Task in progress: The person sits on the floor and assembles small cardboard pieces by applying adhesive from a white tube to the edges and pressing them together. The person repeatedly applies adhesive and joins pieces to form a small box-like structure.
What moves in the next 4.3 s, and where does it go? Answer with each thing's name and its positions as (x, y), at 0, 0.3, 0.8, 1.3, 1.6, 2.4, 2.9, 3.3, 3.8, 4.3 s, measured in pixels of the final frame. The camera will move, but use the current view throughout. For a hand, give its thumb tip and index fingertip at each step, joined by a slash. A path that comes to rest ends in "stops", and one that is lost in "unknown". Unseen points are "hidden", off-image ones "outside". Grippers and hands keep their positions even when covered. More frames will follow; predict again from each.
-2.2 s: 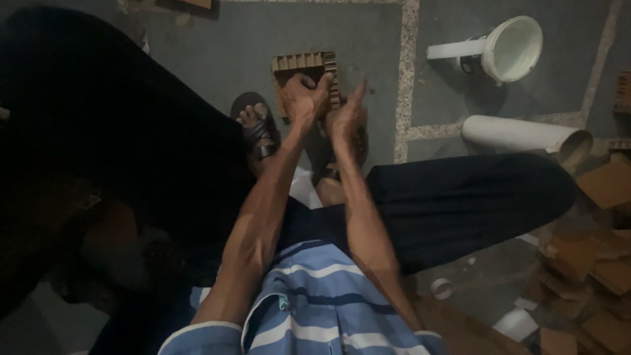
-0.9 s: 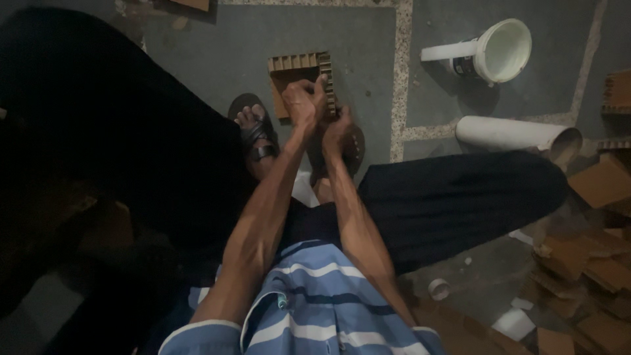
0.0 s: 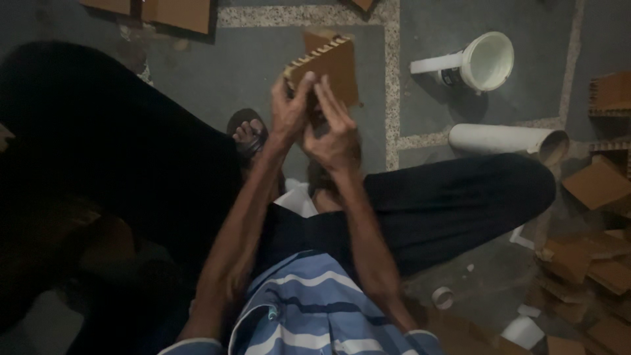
brown honeycomb cardboard corner piece: (323, 71) (328, 119) (337, 134) stops
left hand: (311, 77)/(308, 69) (301, 92)/(309, 87) (318, 106)/(318, 98) (325, 115)/(317, 101) (326, 116)/(317, 99) (324, 117)/(314, 102) (324, 117)/(314, 102) (324, 115)/(317, 99) stops
right hand: (310, 120)/(322, 93) (505, 110)/(477, 58) (486, 161)/(475, 66) (459, 165)/(460, 79) (448, 167)/(450, 84) (437, 166)/(439, 85) (436, 164)/(436, 82) (450, 166)/(449, 81) (457, 167)/(460, 79) (476, 162)/(469, 81)

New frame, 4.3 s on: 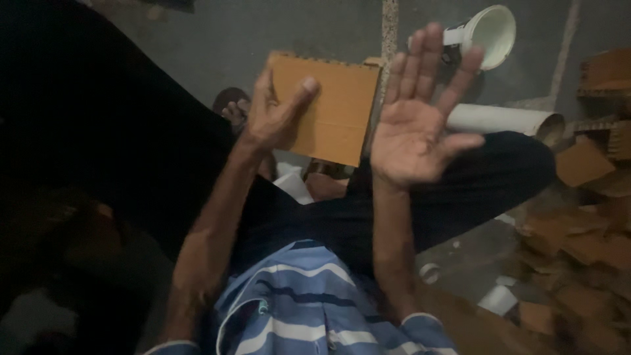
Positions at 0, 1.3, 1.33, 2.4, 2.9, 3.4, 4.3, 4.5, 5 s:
brown honeycomb cardboard corner piece: (323, 108) (335, 116) (335, 115) (341, 122) (337, 116) (331, 112) (330, 104) (330, 106) (338, 109)
left hand: (315, 84)/(304, 65) (327, 93)/(315, 71) (328, 93)/(315, 71) (336, 102)/(325, 83) (330, 93)/(319, 75) (327, 87)/(315, 71) (322, 79)/(313, 67) (322, 81)/(313, 66) (329, 85)/(317, 65)
right hand: (480, 145)/(478, 52) (495, 141)/(484, 51) (494, 140)/(479, 54) (512, 115)/(512, 19) (480, 131)/(486, 43) (479, 133)/(481, 40) (462, 146)/(459, 67) (453, 151)/(455, 69) (480, 134)/(486, 40)

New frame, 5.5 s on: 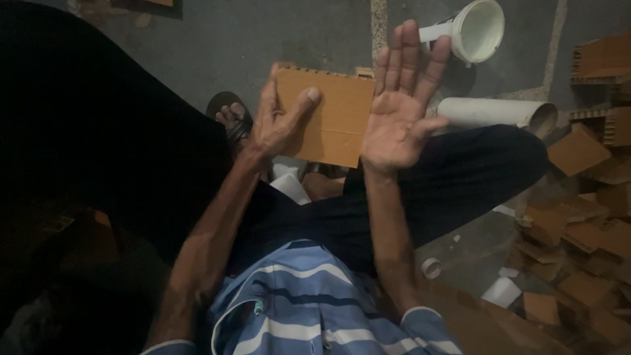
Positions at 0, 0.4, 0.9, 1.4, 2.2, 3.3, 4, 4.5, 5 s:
brown honeycomb cardboard corner piece: (322, 116) (334, 124) (332, 125) (336, 128) (329, 117) (323, 107) (322, 107) (331, 117) (334, 122)
left hand: (315, 94)/(305, 76) (327, 103)/(317, 82) (325, 101)/(316, 82) (330, 108)/(319, 89) (322, 97)/(311, 78) (318, 85)/(306, 66) (318, 86)/(305, 70) (325, 93)/(313, 73) (328, 98)/(312, 72)
right hand: (453, 125)/(448, 43) (491, 102)/(486, 16) (496, 90)/(481, 10) (498, 89)/(489, 8) (466, 105)/(468, 27) (452, 120)/(445, 51) (454, 121)/(441, 52) (465, 117)/(453, 42) (489, 85)/(479, 5)

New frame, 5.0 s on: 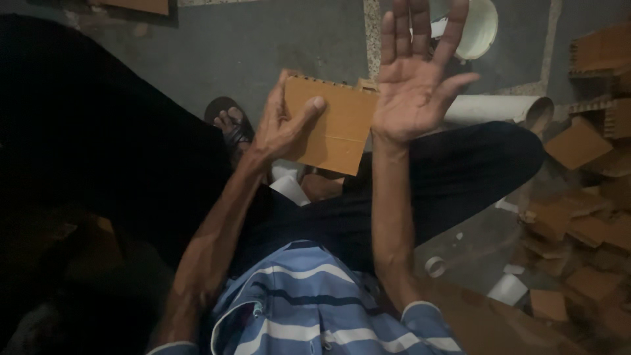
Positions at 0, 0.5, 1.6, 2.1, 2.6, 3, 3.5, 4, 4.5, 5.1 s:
brown honeycomb cardboard corner piece: (328, 123) (322, 117) (309, 99) (291, 59) hidden hidden hidden hidden hidden hidden
brown honeycomb cardboard corner piece: hidden hidden hidden outside outside outside (273, 15) (257, 59) (257, 52) (261, 54)
left hand: (321, 101)/(305, 76) (317, 95)/(308, 81) (299, 79)/(291, 66) (266, 67)/(261, 61) (246, 60)/(252, 50) (267, 78)/(266, 71) (266, 85)/(248, 86) (265, 85)/(228, 90) (275, 92)/(237, 88) (256, 21)/(252, 6)
right hand: (477, 80)/(463, 3) (474, 90)/(460, 14) (414, 105)/(415, 30) (299, 106)/(332, 73) (554, 71)/(557, 43) outside (275, 76)/(312, 39) (310, 85)/(340, 68) (297, 80)/(313, 57) (293, 80)/(313, 56)

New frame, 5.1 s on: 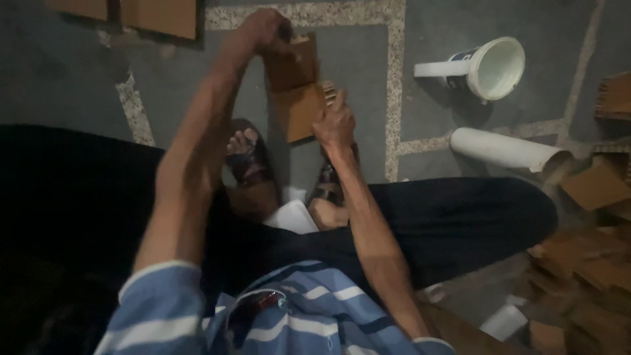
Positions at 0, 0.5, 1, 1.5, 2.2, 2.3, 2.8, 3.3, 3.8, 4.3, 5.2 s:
brown honeycomb cardboard corner piece: (300, 94) (304, 106) (305, 109) (317, 103) (318, 107) (317, 107) (319, 108) (321, 111) (314, 117) (304, 112) (303, 108)
left hand: (291, 51)/(289, 36) (296, 88)/(307, 75) (303, 96)/(318, 75) (323, 86)/(317, 69) (321, 86)/(316, 63) (321, 87)/(318, 64) (322, 86)/(319, 64) (322, 78)/(320, 58) (321, 86)/(320, 67) (316, 80)/(316, 65) (318, 66)/(319, 65)
right hand: (322, 109)/(343, 88) (325, 103)/(339, 91) (324, 109)/(341, 86) (317, 104)/(333, 81) (353, 127)/(373, 132) (358, 121)/(372, 131) (356, 133)/(366, 139) (384, 114)/(393, 116) (348, 129)/(355, 128) (343, 90)/(347, 81) (339, 86)/(334, 81)

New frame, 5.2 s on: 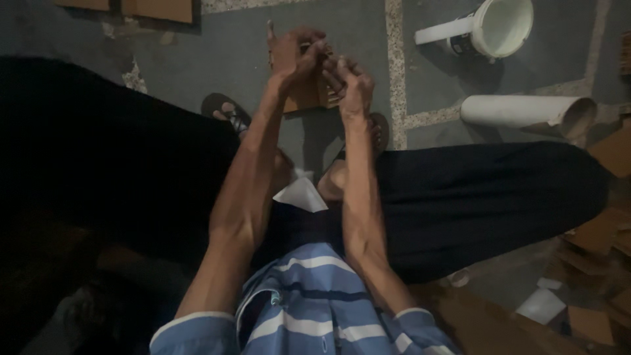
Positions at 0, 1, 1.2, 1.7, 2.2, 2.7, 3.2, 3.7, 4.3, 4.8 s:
bunch of green rubber bands: hidden hidden hidden hidden hidden hidden (578, 115) (396, 85) (389, 83) (389, 83)
left hand: (319, 44)/(320, 43) (323, 55)/(317, 41) (322, 54)/(318, 42) (323, 55)/(318, 43) (325, 54)/(321, 44) (326, 57)/(323, 42) (328, 54)/(323, 40) (330, 55)/(323, 39) (328, 54)/(325, 40) (324, 52)/(321, 40)
right hand: (342, 63)/(337, 58) (364, 80)/(365, 66) (361, 81)/(361, 68) (391, 59)/(393, 50) (526, 84)/(534, 97) (544, 72)/(551, 83) (581, 83)/(577, 105) (425, 69)/(419, 89) (412, 92)/(415, 89) (419, 67)/(413, 69)

